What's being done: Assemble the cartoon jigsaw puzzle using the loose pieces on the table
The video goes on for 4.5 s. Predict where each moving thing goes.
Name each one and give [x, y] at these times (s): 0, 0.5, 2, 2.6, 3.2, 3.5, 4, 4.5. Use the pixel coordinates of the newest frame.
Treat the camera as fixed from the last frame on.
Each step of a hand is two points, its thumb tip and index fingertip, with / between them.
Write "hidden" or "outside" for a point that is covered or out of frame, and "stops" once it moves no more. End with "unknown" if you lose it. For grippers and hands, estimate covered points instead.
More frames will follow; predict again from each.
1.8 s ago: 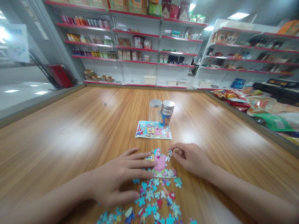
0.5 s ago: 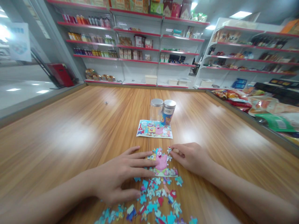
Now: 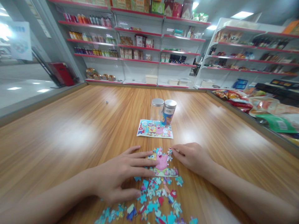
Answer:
left hand: [137, 197]/[157, 175] [137, 197]/[158, 175] [138, 191]/[157, 175] [137, 188]/[157, 175] stops
right hand: [174, 151]/[173, 152] [173, 154]/[171, 150] [168, 150]/[172, 150] [172, 151]/[172, 148] [167, 147]/[168, 149] stops

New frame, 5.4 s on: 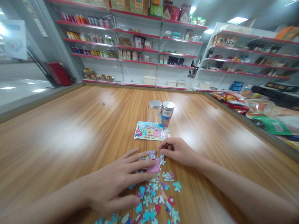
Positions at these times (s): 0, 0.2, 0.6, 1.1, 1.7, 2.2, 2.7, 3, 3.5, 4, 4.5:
white patterned puzzle piece: [162, 156] [161, 157] [161, 157] [167, 151] stops
green and pink puzzle edge section: [168, 177] [168, 177] [168, 177] [168, 177] [168, 177] [169, 176] [168, 173] [166, 173] [166, 172] stops
left hand: [138, 204]/[160, 175] [141, 205]/[163, 174] [141, 213]/[162, 174] [140, 210]/[160, 172] [135, 169]/[148, 160] [135, 186]/[153, 175] [135, 194]/[155, 176] [134, 195]/[155, 177] [136, 196]/[156, 177] [137, 192]/[154, 178] [138, 191]/[153, 179]
right hand: [161, 151]/[160, 151] [159, 152]/[158, 152] [159, 152]/[158, 151] [166, 146]/[164, 148] [167, 148]/[163, 149] [170, 173]/[172, 168] [169, 180]/[170, 172] [168, 179]/[169, 172] [166, 179]/[168, 171] [167, 175]/[169, 169] [171, 171]/[170, 169]

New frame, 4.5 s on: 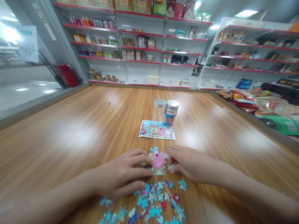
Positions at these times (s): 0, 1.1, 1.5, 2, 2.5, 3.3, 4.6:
left hand: [143, 187]/[157, 176] [144, 185]/[156, 175] [144, 185]/[156, 176] [144, 184]/[156, 176] [144, 184]/[157, 175] [144, 181]/[156, 175] [143, 180]/[155, 175]
right hand: [175, 169]/[175, 167] [170, 171]/[170, 166] [171, 172]/[171, 166] [170, 173]/[171, 166] [170, 173]/[170, 166] [170, 185]/[165, 183] [172, 200]/[169, 195]

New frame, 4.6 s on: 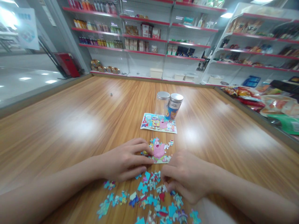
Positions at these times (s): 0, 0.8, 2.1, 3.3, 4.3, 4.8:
small pale puzzle piece: [164, 187] [169, 142] [166, 142] [166, 141] [168, 144] [170, 142]
right hand: [170, 188]/[168, 184] [170, 141]/[171, 141] [169, 140]/[167, 141] [169, 140]/[167, 140] [172, 142]/[170, 144] [174, 139]/[171, 140]

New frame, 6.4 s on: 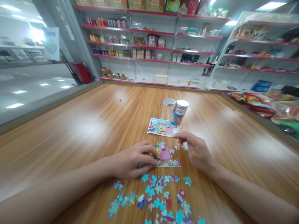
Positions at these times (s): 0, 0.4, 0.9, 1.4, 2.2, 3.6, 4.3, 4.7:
left hand: [151, 167]/[161, 168] [151, 167]/[161, 168] [151, 167]/[160, 168] [151, 167]/[161, 168] [149, 181]/[160, 179] [149, 185]/[162, 177] [152, 179]/[162, 172] [152, 179]/[162, 171]
right hand: [187, 142]/[175, 137] [186, 144]/[175, 144] [185, 148]/[177, 154] [179, 172]/[169, 174] [177, 195]/[173, 192] [179, 188]/[175, 192] [178, 180]/[170, 179] [179, 179]/[170, 178]

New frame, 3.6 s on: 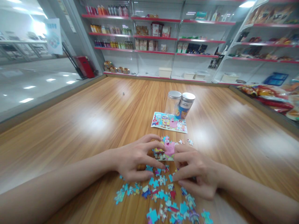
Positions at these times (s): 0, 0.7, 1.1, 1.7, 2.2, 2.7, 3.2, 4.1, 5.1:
left hand: [153, 177]/[166, 170] [156, 172]/[166, 165] [156, 172]/[166, 165] [156, 172]/[165, 165] [155, 171]/[165, 165] [156, 170]/[165, 165] stops
right hand: [183, 181]/[179, 184] [183, 174]/[174, 172] [183, 173]/[174, 172] [184, 172]/[175, 171] [183, 175]/[174, 176] [182, 175]/[172, 176] [184, 167]/[175, 166] [183, 166]/[176, 167] [182, 166]/[175, 168]

